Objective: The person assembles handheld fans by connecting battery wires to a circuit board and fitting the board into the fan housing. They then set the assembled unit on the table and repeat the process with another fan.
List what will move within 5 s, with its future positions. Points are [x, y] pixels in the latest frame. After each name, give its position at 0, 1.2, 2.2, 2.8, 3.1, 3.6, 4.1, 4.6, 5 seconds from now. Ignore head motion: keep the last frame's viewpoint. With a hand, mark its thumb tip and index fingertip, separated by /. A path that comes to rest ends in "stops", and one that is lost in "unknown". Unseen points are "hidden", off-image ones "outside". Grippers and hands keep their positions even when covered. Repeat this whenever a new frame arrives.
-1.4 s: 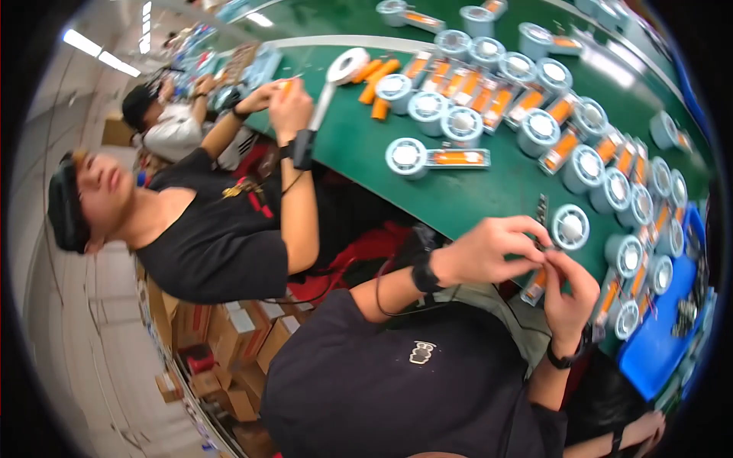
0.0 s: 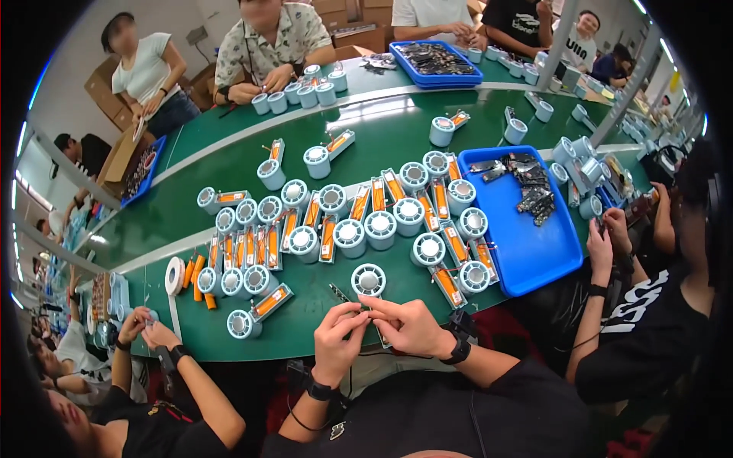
light blue handheld fan: [370, 286] [352, 295] [362, 292] [368, 290] [362, 291] [367, 280] hidden hidden hidden
black circuit board: [344, 298] hidden [400, 298] [406, 299] [398, 300] [397, 291] hidden hidden hidden
light blue handheld fan: [218, 199] [218, 199] [218, 199] [218, 199] [218, 199] [218, 199] [218, 199] [341, 153] [328, 196]
light blue handheld fan: [273, 169] [273, 169] [273, 169] [273, 169] [273, 169] [273, 169] [273, 169] [273, 169] [415, 131]
left hand: [366, 324]/[366, 315] [382, 297]/[391, 279] [377, 300]/[378, 293] [378, 298]/[379, 294] [373, 301]/[373, 300] [357, 288]/[357, 283] [318, 132]/[332, 115] [334, 165]/[337, 148] [374, 140]/[404, 119]
right hand: [377, 320]/[362, 293] [402, 305]/[405, 298] [404, 309]/[394, 286] [403, 305]/[402, 287] [396, 303]/[391, 288] [412, 303]/[403, 287] [403, 302]/[397, 291] [403, 311]/[400, 301] [400, 315]/[396, 305]

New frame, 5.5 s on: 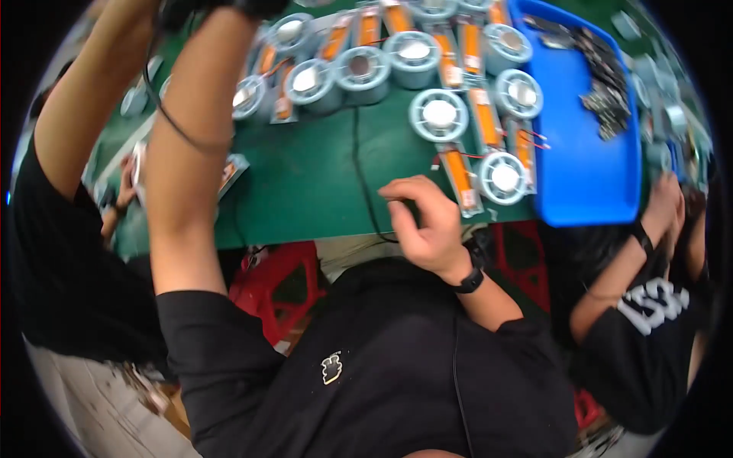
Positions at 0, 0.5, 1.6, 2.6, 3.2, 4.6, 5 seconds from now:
light blue handheld fan: [268, 126] [251, 231] [227, 216] stops
light blue handheld fan: [340, 37] [252, 191] [229, 168] stops
light blue handheld fan: hidden hidden outside [369, 138] [366, 165] stops
black circuit board: hidden hidden hidden [571, 85] [274, 236] [353, 207] [361, 221]
left hand: outside [261, 240]/[242, 201] [331, 267]/[334, 260] [390, 159]/[354, 143] [311, 232]/[307, 207] [356, 214]/[358, 190] [364, 230]/[374, 211]
right hand: [395, 202]/[387, 192] [398, 202]/[388, 194] outside [581, 95]/[568, 81] [370, 252]/[358, 253] [370, 198]/[369, 194] [380, 206]/[384, 186]

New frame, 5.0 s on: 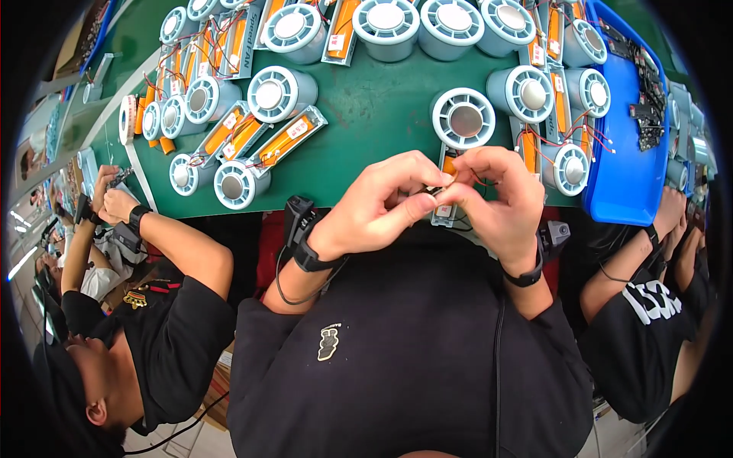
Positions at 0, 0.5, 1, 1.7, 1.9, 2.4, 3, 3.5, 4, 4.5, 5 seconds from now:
black circuit board: [431, 190] [423, 170] [430, 172] [421, 166] [427, 170] [417, 161] [405, 152] [420, 126] [425, 112] [408, 110] [389, 133]
left hand: [434, 201]/[447, 182] [414, 177]/[432, 145] [419, 181]/[436, 153] [425, 178]/[433, 148] [427, 177]/[437, 151] [436, 177]/[441, 167] [413, 182]/[426, 159] [428, 183]/[446, 157] [431, 177]/[448, 166] [428, 162]/[440, 150] [433, 171]/[451, 148]
right hand: [452, 176]/[466, 156] [460, 172]/[473, 143] [463, 161]/[458, 149] [453, 164]/[452, 163] [451, 165]/[450, 162] [436, 179]/[443, 162] [457, 167]/[463, 152] [462, 170]/[456, 159] [470, 175]/[462, 172] [457, 177]/[442, 158] [464, 194]/[459, 151]

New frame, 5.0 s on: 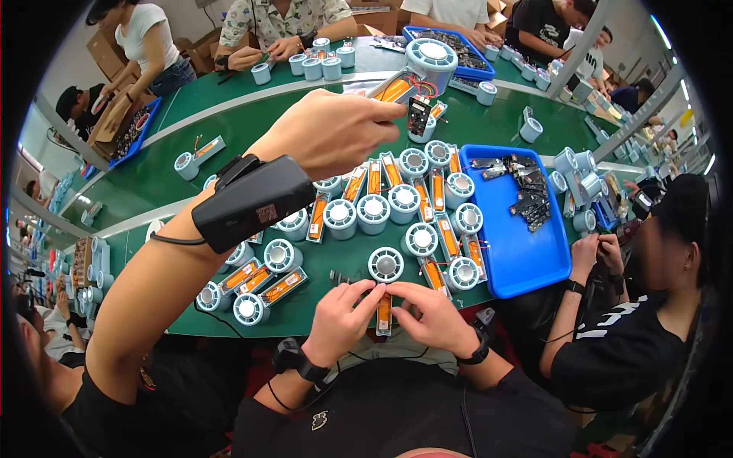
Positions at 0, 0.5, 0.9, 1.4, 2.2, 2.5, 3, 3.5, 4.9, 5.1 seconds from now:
light blue handheld fan: [385, 274] [385, 274] [385, 284] [369, 283] [362, 280] [360, 277] [356, 277] [358, 277] [397, 133] [397, 133]
black circuit board: [346, 281] [394, 298] [399, 305] [394, 297] [387, 284] [385, 288] [373, 286] [377, 287] [420, 128] [420, 128]
light blue handheld fan: [194, 160] [194, 160] [194, 160] [194, 160] [194, 160] [194, 160] [194, 160] hidden [325, 117] [311, 126]
left hand: [375, 302]/[382, 283] [399, 299]/[406, 286] [389, 293]/[406, 278] [370, 287]/[381, 282] [361, 288]/[362, 282] [355, 291]/[361, 286] [348, 294]/[356, 292] [353, 294]/[357, 290] [343, 136]/[347, 125] [315, 140]/[312, 123]
right hand: [397, 310]/[387, 283] [397, 312]/[408, 305] [394, 314]/[399, 306] [392, 298]/[403, 294] [385, 298]/[384, 282] [383, 299]/[384, 279] [371, 302]/[370, 281] [382, 297]/[373, 281] [383, 314]/[377, 304] [395, 333]/[389, 327]

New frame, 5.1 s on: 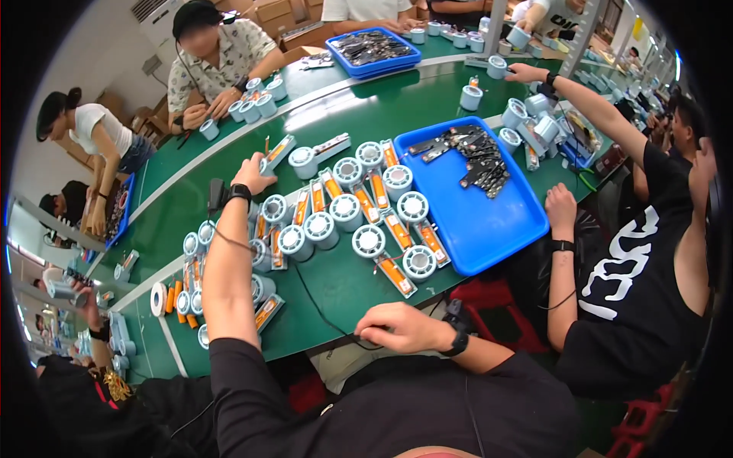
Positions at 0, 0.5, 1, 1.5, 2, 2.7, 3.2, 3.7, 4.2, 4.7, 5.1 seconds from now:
light blue handheld fan: [265, 165] [323, 271] [324, 277] [324, 282] [324, 286] [341, 287] stops
left hand: [269, 178]/[262, 163] [306, 280]/[322, 252] [333, 298]/[347, 275] [514, 101]/[526, 101] [498, 127]/[502, 122] [462, 186]/[477, 172] [445, 190]/[474, 183] [455, 197]/[467, 192] [421, 171]/[421, 164] [335, 298]/[327, 284] [350, 297]/[345, 289]
right hand: [365, 334]/[360, 330] [450, 244]/[441, 241] [522, 65]/[536, 59] [507, 83]/[517, 85] [457, 183]/[452, 174] [458, 198]/[455, 195] [409, 313]/[409, 299] [381, 325]/[379, 312] [400, 302]/[391, 293] [377, 295]/[375, 278] [377, 283]/[374, 275]

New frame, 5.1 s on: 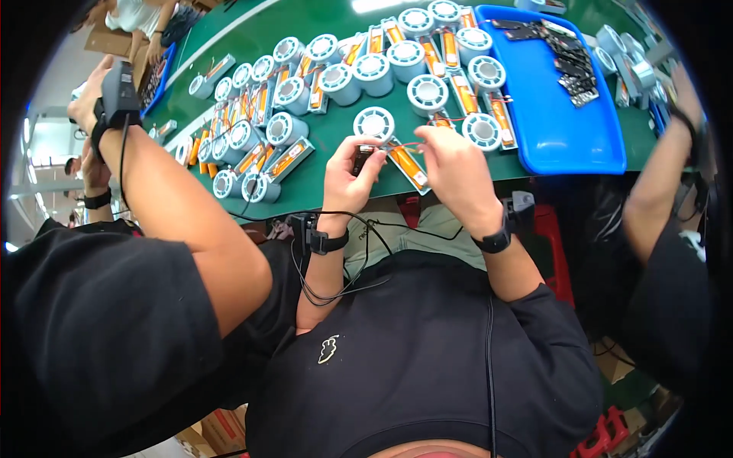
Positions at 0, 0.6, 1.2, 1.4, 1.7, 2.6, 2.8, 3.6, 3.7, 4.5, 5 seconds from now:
black circuit board: [363, 158] [380, 168] [370, 157] [372, 164] [385, 163] [368, 168] [375, 169] [368, 154] [369, 155] [362, 162] [359, 166]
left hand: [381, 152]/[378, 141] [389, 169]/[390, 158] [368, 166]/[379, 135] [372, 174]/[376, 138] [391, 173]/[390, 145] [375, 177]/[384, 155] [372, 175]/[385, 154] [371, 164]/[363, 138] [371, 164]/[362, 138] [372, 159]/[364, 138] [350, 164]/[353, 140]
right hand: [417, 142]/[416, 131] [407, 167]/[399, 152] [390, 159]/[381, 143] [391, 160]/[382, 148] [404, 151]/[397, 147] [392, 160]/[396, 150] [392, 158]/[386, 145] [377, 145]/[367, 138] [376, 146]/[367, 141] [375, 156]/[369, 145] [390, 152]/[382, 145]

